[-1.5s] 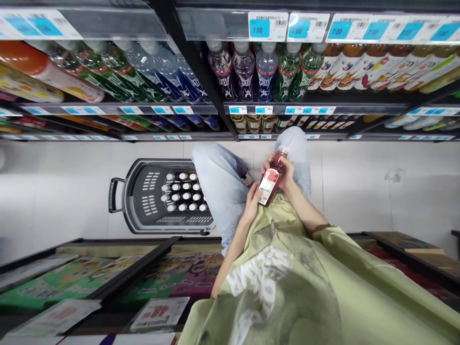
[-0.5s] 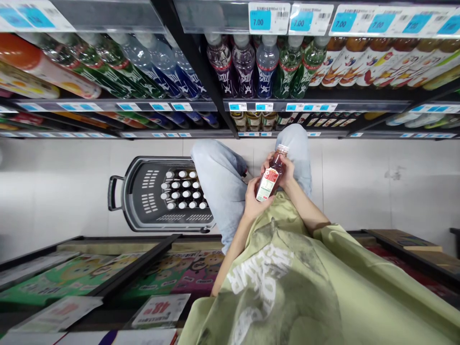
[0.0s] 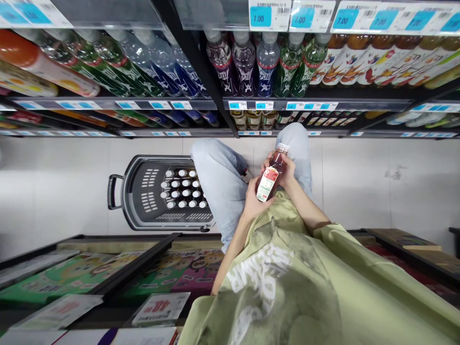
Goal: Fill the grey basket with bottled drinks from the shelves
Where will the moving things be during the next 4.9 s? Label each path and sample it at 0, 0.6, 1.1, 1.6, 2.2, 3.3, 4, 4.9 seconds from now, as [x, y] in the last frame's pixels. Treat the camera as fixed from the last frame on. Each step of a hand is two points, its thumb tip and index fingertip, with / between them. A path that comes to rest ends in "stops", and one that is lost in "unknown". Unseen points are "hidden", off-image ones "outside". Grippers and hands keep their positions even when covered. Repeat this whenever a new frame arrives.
dark red tea bottle with white cap: [271, 175] [270, 176] [271, 176] [270, 177] [271, 180] [238, 213] hidden [202, 194]
left hand: [276, 198]/[262, 176] [276, 199]/[262, 178] [275, 200]/[262, 178] [276, 199]/[262, 178] [260, 191]/[269, 182] [232, 207]/[220, 214] unknown
right hand: [280, 154]/[273, 157] [278, 154]/[272, 157] [277, 154]/[271, 157] [277, 154]/[270, 156] [277, 152]/[270, 157] [260, 218]/[240, 200] [251, 201]/[257, 194] [246, 199]/[253, 194]

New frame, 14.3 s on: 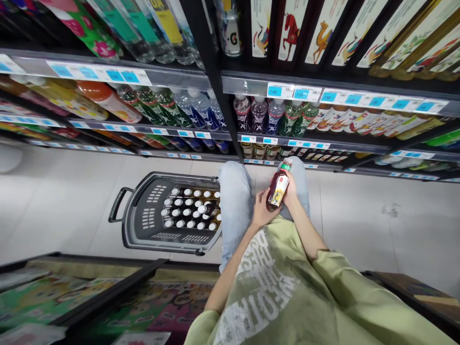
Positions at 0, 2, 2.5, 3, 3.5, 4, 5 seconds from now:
dark red tea bottle with white cap: [278, 188] [279, 187] [279, 188] [226, 247] [184, 230] [195, 224] [182, 232]

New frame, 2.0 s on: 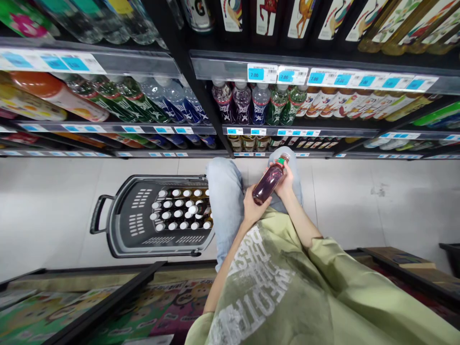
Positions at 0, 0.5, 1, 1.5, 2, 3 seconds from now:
dark red tea bottle with white cap: [270, 181] [270, 182] [215, 253] [173, 235] [186, 226] [173, 236]
right hand: [283, 161]/[277, 161] [281, 162]/[279, 166] [209, 258]/[200, 233] [265, 210]/[263, 201] [282, 215]/[281, 213] [315, 229]/[311, 226]

